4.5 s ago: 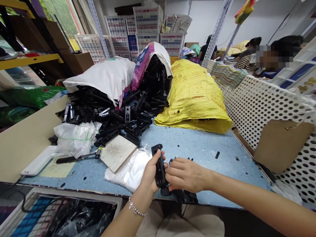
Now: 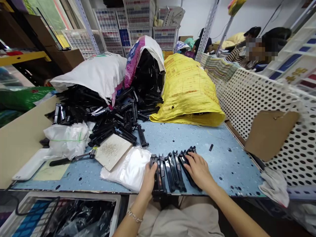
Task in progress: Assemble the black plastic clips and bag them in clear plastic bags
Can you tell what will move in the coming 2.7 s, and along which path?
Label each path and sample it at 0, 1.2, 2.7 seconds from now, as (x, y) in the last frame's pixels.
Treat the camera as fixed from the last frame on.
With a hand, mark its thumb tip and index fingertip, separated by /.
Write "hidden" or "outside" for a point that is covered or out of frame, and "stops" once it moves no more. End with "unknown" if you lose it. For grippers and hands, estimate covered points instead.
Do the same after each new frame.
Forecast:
black plastic clip: (162, 174) (147, 147) (147, 147)
black plastic clip: (155, 174) (139, 149) (139, 148)
left hand: (157, 161)/(157, 162) (136, 170)/(135, 173) (132, 172)/(127, 171)
right hand: (184, 163)/(182, 158) (146, 158)/(142, 162) (145, 158)/(143, 160)

